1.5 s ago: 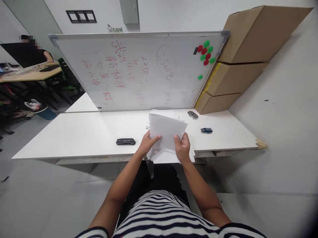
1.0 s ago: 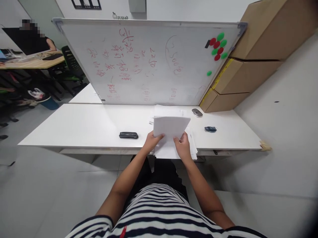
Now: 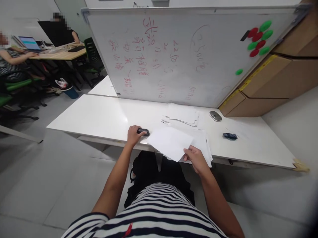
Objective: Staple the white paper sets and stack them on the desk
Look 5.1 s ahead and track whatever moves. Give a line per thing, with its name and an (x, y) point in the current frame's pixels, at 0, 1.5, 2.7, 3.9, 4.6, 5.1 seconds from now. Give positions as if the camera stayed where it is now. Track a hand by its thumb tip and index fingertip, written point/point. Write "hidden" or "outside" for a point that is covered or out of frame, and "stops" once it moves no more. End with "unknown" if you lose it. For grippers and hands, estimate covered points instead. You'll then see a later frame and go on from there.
blank white paper set: (170, 142) (159, 144) (182, 144) stops
white paper set with handwriting: hidden hidden hidden (179, 113) (179, 114) (183, 104)
left hand: (146, 132)/(142, 130) (141, 124)/(144, 125) (135, 125)/(136, 129) (134, 125)/(134, 131) (135, 125)/(134, 131) (131, 125)/(133, 126)
right hand: (184, 149)/(182, 150) (172, 147)/(171, 149) (199, 142)/(205, 136) (181, 116)/(181, 120) (181, 118)/(180, 118) (188, 112)/(188, 117)

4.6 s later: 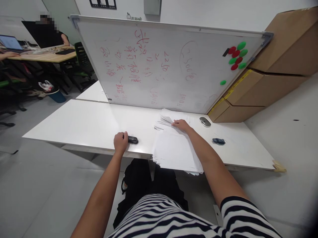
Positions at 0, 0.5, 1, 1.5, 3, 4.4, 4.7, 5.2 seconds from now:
white paper set with handwriting: (171, 120) (174, 111) (175, 142) (168, 140) (169, 139) (160, 146) (151, 147) (145, 149)
left hand: (126, 133)/(125, 139) (122, 132)/(124, 134) (168, 141)/(165, 132) (164, 134)/(159, 133) (168, 138)/(167, 135) (131, 133)/(132, 135) (122, 131)/(128, 137) (129, 135)/(130, 136)
right hand: (173, 125)/(172, 125) (179, 119)/(179, 124) (193, 144)/(193, 138) (178, 149)/(184, 139) (177, 147)/(185, 138) (173, 149)/(171, 146) (161, 149)/(159, 147) (154, 151)/(152, 150)

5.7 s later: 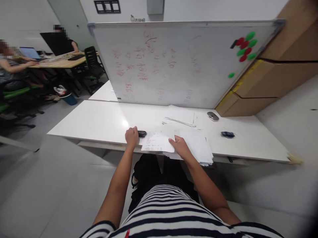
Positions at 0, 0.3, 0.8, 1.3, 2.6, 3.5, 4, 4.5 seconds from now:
white paper set with handwriting: (159, 139) (196, 130) (191, 141) (192, 143) stops
left hand: (135, 128)/(137, 132) (135, 126)/(136, 130) (159, 133)/(160, 129) (174, 143)/(168, 135) (140, 126)/(139, 132) stops
right hand: (169, 138)/(168, 141) (208, 137)/(207, 135) (203, 141)/(211, 136) (198, 145)/(209, 140) (180, 121)/(179, 119) (183, 122)/(179, 119) (180, 124)/(180, 121) (180, 124)/(180, 121)

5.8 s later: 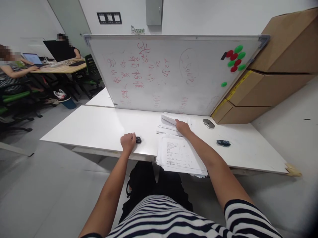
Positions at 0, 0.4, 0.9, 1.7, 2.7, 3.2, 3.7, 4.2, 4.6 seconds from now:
white paper set with small marks: (171, 120) (171, 123) (174, 136) (178, 143) (174, 148) (162, 155) (160, 157) (150, 159) (152, 161)
left hand: (134, 134)/(133, 140) (141, 134)/(141, 128) (162, 138)/(160, 140) (175, 148)/(174, 142) (137, 135)/(135, 134) (137, 136)/(138, 143) (133, 135)/(137, 140) (142, 138)/(140, 135) (153, 135)/(149, 132)
right hand: (178, 124)/(176, 120) (185, 131)/(191, 120) (193, 144)/(193, 138) (186, 149)/(188, 143) (185, 155)/(185, 152) (173, 158)/(173, 155) (172, 158)/(171, 154) (161, 160)/(159, 154) (161, 160)/(160, 154)

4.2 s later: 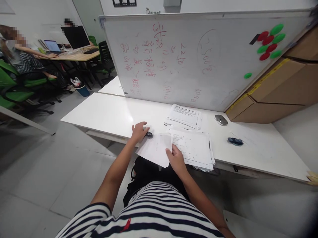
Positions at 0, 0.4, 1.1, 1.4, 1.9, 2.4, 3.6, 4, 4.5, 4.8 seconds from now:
white paper set with small marks: (156, 147) (157, 149) (158, 149) (175, 151) (187, 143) (186, 147) (187, 151) stops
left hand: (149, 127)/(148, 124) (160, 125)/(156, 122) (143, 121)/(146, 124) (141, 123)/(143, 130) (141, 122)/(142, 130) (140, 123)/(142, 130) (140, 121)/(142, 129) stops
right hand: (167, 149)/(165, 143) (167, 148)/(166, 143) (169, 148)/(168, 143) (189, 150)/(187, 146) (204, 148)/(202, 148) (202, 150)/(211, 144) (183, 125)/(183, 122) (184, 122)/(186, 122) (185, 122)/(185, 122) (183, 124)/(184, 121)

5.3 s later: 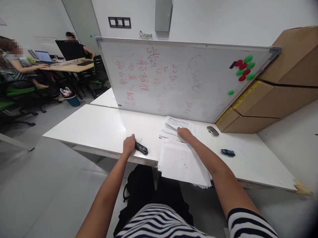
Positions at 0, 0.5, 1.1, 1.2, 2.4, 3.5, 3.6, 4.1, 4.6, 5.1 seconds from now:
white printed paper set: (178, 126) (186, 144) (185, 168) (184, 160) (180, 159) (165, 166) (164, 166) (159, 167) (159, 168) (175, 164)
left hand: (132, 135)/(136, 144) (129, 137)/(131, 140) (164, 153)/(161, 154) (163, 153)/(163, 153) (167, 153)/(166, 149) (138, 141)/(141, 147) (138, 141)/(141, 147) (145, 144)/(144, 144) (151, 139)/(148, 136) (140, 145)/(140, 151)
right hand: (178, 133)/(179, 132) (197, 147)/(193, 146) (195, 159)/(192, 161) (195, 158)/(192, 160) (184, 165)/(189, 156) (175, 171)/(173, 168) (174, 171)/(172, 168) (167, 173)/(164, 170) (166, 171)/(163, 169) (186, 172)/(183, 173)

